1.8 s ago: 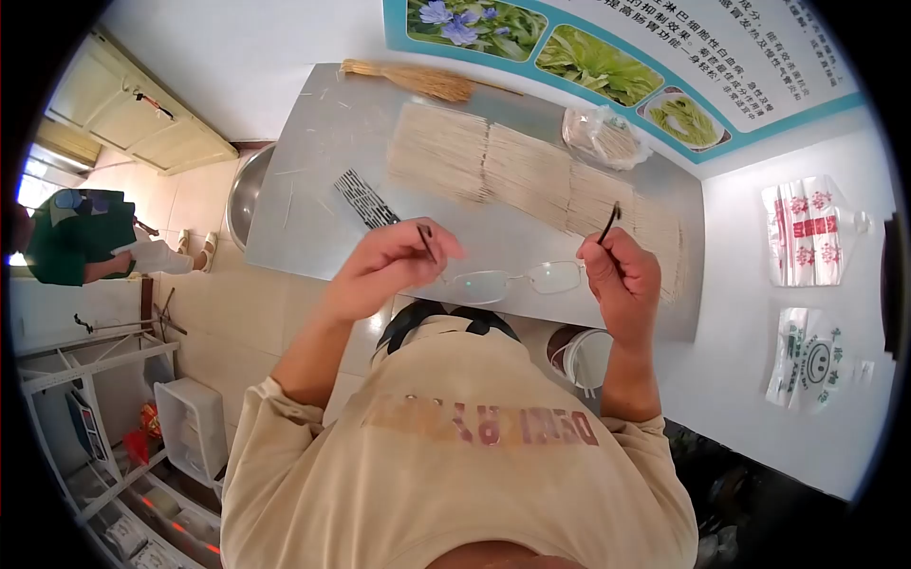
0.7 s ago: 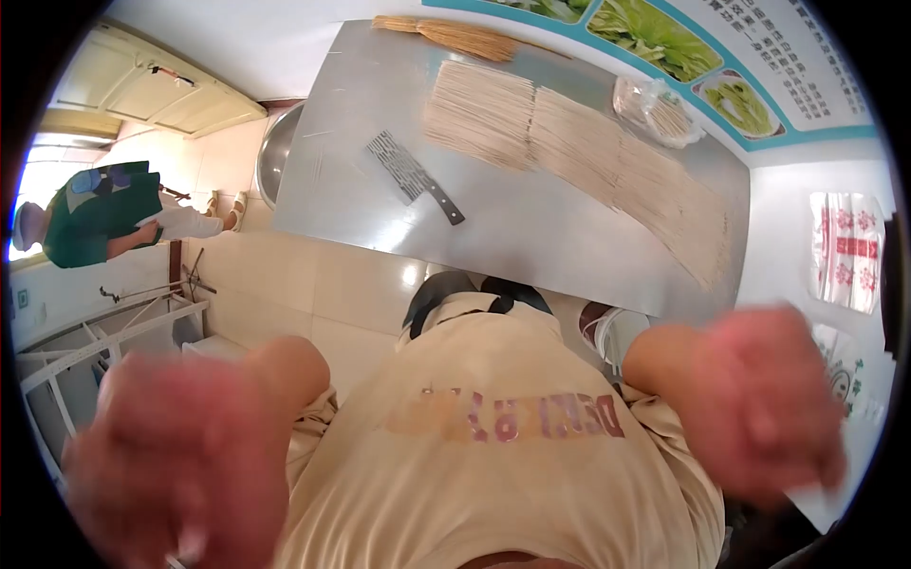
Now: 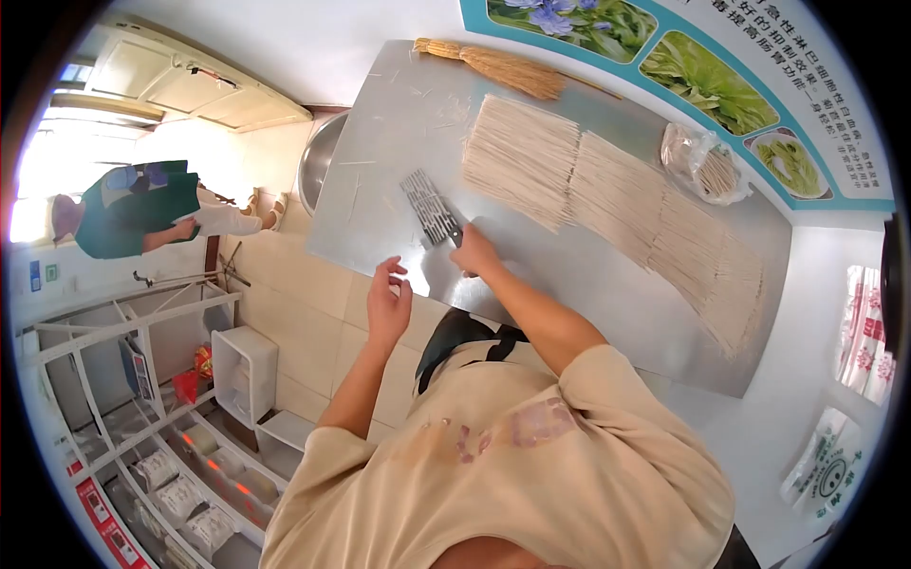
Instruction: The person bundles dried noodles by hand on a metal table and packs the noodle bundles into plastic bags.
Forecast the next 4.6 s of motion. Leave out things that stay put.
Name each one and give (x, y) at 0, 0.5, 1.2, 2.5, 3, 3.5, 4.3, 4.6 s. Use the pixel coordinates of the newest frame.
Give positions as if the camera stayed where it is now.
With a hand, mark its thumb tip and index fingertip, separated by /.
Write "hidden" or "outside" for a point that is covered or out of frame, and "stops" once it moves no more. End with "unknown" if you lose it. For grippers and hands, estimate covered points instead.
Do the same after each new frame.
cleaver with striped blade: (438, 218) (530, 299) (526, 244) (546, 245) stops
bundle of dried noodles: hidden (513, 188) (518, 162) (514, 218) (471, 215) (495, 237) (461, 215) (467, 217)
left hand: (406, 283)/(400, 261) (486, 205)/(492, 171) (499, 148)/(508, 139) (525, 171)/(522, 177) (493, 221)/(477, 186) (515, 275)/(521, 271) (442, 174)/(454, 170) (365, 108)/(381, 110)
right hand: (459, 254)/(464, 235) (533, 332)/(533, 333) (534, 273)/(532, 271) (505, 205)/(506, 201) (461, 221)/(464, 190) (520, 204)/(477, 227) (448, 236)/(450, 223) (459, 241)/(461, 227)

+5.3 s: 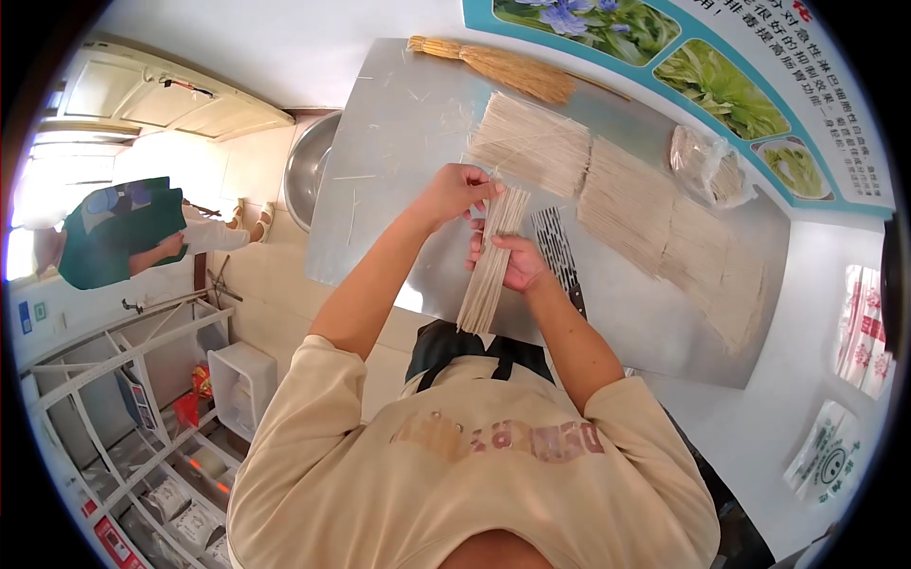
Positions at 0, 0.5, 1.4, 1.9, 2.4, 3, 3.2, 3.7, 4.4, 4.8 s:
bundle of dried noodles: (492, 260) (479, 247) (551, 191) (557, 274) (676, 265) (717, 172) (719, 177) (717, 171) hidden hidden
left hand: (504, 188)/(496, 193) (486, 268)/(505, 230) (522, 256)/(506, 218) (535, 323)/(559, 318) (622, 245)/(646, 263) (710, 180)/(690, 145) (716, 177)/(705, 139) (721, 144)/(721, 143) (720, 152)/(710, 151) (727, 124)/(726, 131)
right hand: (495, 239)/(475, 226) (468, 272)/(464, 239) (547, 164)/(545, 162) (621, 250)/(547, 228) (691, 249)/(689, 244) (733, 161)/(731, 165) (738, 169)/(735, 170) (726, 163)/(722, 160) (770, 179)/(770, 179) (774, 190)/(772, 192)

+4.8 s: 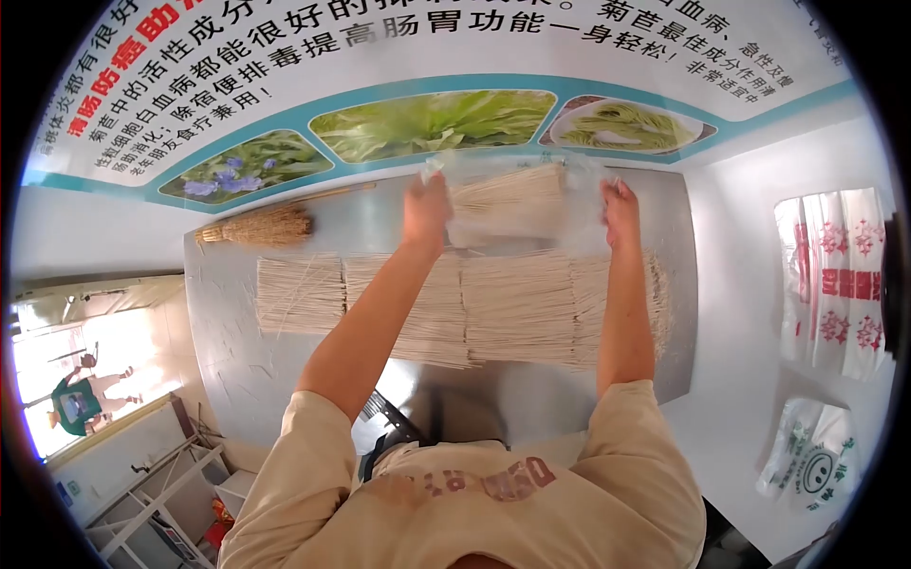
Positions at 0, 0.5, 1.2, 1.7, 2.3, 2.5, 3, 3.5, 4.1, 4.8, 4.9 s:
cleaver with striped blade: (384, 413) (384, 413) (384, 413) (384, 413) (354, 392) (332, 387) (332, 369) stops
bundle of dried noodles: hidden hidden hidden (301, 316) (301, 316) (304, 315) (297, 296) (302, 342) (297, 371) (299, 379) (279, 384)
left hand: (441, 171)/(447, 179) (457, 190)/(458, 192) (409, 280)/(396, 258) (289, 371)/(273, 352) (278, 327)/(276, 284) (279, 340)/(274, 289) (270, 304)/(273, 292) (267, 359)/(275, 343) (280, 313)/(296, 295) (252, 339)/(286, 342) (262, 406)/(264, 368)
right hand: (601, 182)/(602, 185) (583, 202)/(584, 182) (532, 216)/(529, 212) (523, 237)/(528, 236) (370, 422)/(373, 407) (336, 419)/(340, 410) (342, 389)/(348, 380) (300, 322)/(298, 324) (279, 368)/(280, 363) (276, 395)/(281, 384) (269, 397)/(270, 381)

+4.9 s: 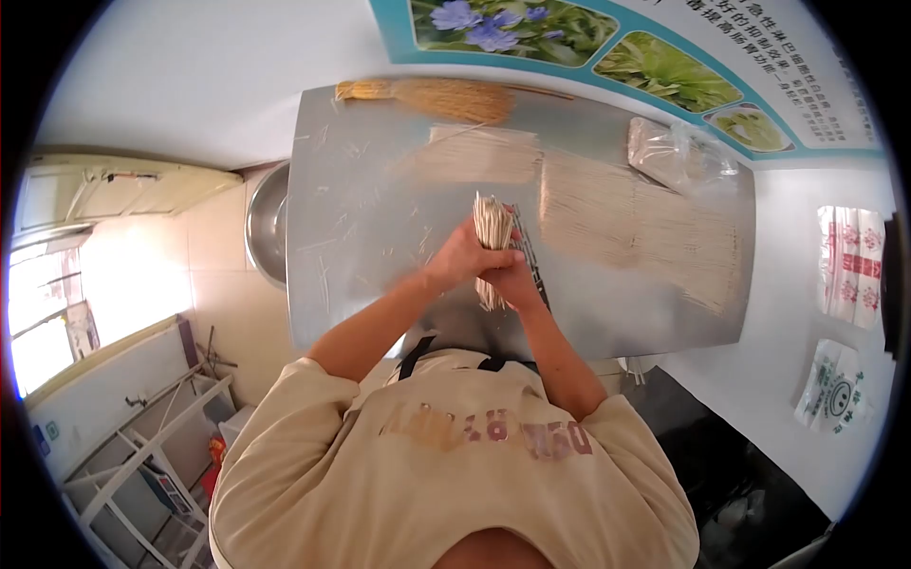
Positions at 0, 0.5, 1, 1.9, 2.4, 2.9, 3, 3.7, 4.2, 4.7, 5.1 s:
bundle of dried noodles: (492, 250) (472, 262) (492, 273) (457, 297) (531, 232) (565, 281) (573, 280) (691, 211) (677, 158) hidden hidden
left hand: (520, 259)/(512, 218) (484, 266)/(477, 240) (500, 316)/(505, 314) (469, 304)/(487, 267) (522, 277)/(498, 208) (551, 327)/(556, 323) (562, 315)/(565, 320) (593, 243)/(598, 248) (582, 261)/(572, 258) (513, 242)/(493, 220) (461, 180)/(463, 127)
right hand: (477, 264)/(478, 247) (452, 270)/(449, 243) (497, 246)/(463, 260) (456, 301)/(448, 280) (529, 221)/(527, 209) (608, 278)/(569, 253) (601, 267)/(584, 254) (719, 194)/(717, 196) (690, 146)/(690, 147) (710, 172)/(702, 167) (534, 298)/(547, 276)

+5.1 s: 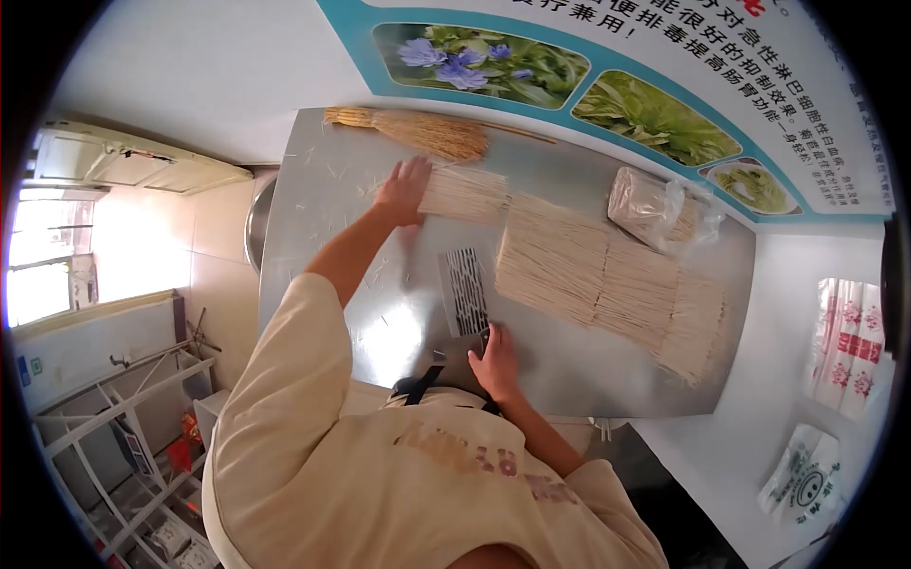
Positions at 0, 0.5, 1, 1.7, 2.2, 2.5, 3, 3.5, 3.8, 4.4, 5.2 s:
cleaver with striped blade: (467, 302) (461, 299) (461, 314) (532, 372) (549, 341) (565, 341) stops
bundle of dried noodles: (455, 192) (446, 215) (442, 260) (551, 283) (557, 274) (558, 272) (542, 320) (534, 349) (506, 309) (457, 294) (467, 312)
left hand: (421, 217)/(430, 164) (418, 226)/(422, 211) (423, 279)/(421, 260) (537, 283)/(549, 268) (537, 278)/(552, 256) (543, 273)/(551, 263) (521, 342)/(519, 324) (554, 288)/(556, 283) (530, 338)/(511, 292) (460, 304)/(445, 282) (430, 373)/(446, 356)
right hand: (475, 344)/(492, 325) (464, 330)/(464, 325) (467, 329)/(466, 317) (540, 406)/(539, 393) (565, 367)/(561, 358) (588, 367)/(599, 355) (562, 305)/(560, 300) (547, 339)/(547, 330) (495, 317)/(495, 302) (438, 317)/(439, 286) (448, 325)/(442, 309)

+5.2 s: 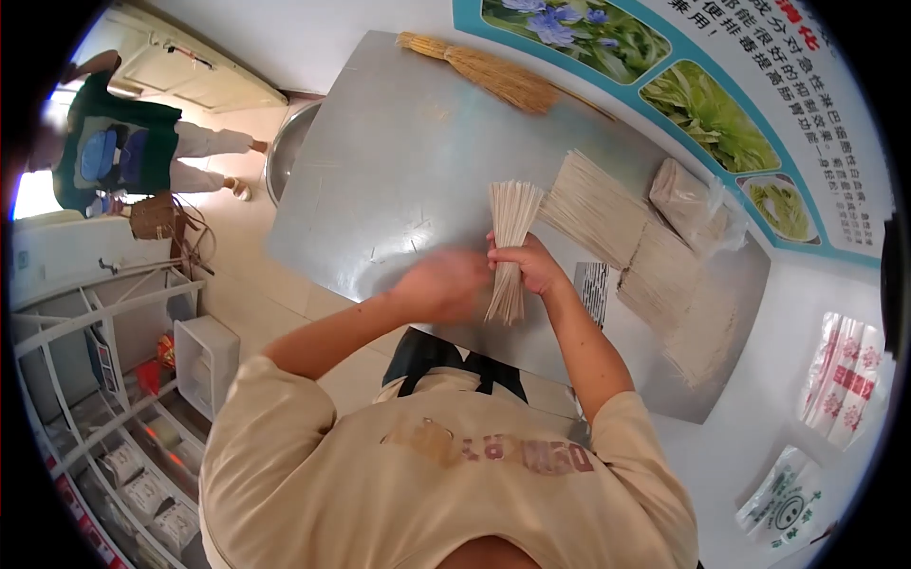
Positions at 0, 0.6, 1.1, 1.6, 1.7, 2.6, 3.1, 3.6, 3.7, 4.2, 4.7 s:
bundle of dried noodles: (510, 249) (473, 234) (553, 183) (517, 218) (489, 233) (647, 294) (714, 283) (727, 230) (729, 222) (704, 206) (701, 209)
clear plastic bag of noodles: (696, 206) (696, 206) (696, 206) (696, 206) (696, 206) (696, 206) (696, 206) (712, 207) stops
left hand: (467, 297)/(492, 279) (481, 256)/(496, 209) (551, 185)/(543, 123) (503, 287)/(516, 271) (475, 287)/(498, 283) (587, 281)/(600, 290) (656, 230)/(640, 223) (720, 177)/(715, 181) (721, 177)/(716, 182) (728, 178)/(725, 180) (722, 205)/(713, 205)
right hand: (495, 251)/(488, 236) (470, 248)/(466, 224) (537, 170)/(546, 141) (598, 202)/(529, 193) (581, 223)/(534, 229) (662, 296)/(660, 279) (727, 266)/(724, 260) (737, 218)/(734, 217) (738, 212)/(737, 212) (717, 199)/(715, 199) (715, 206)/(713, 206)

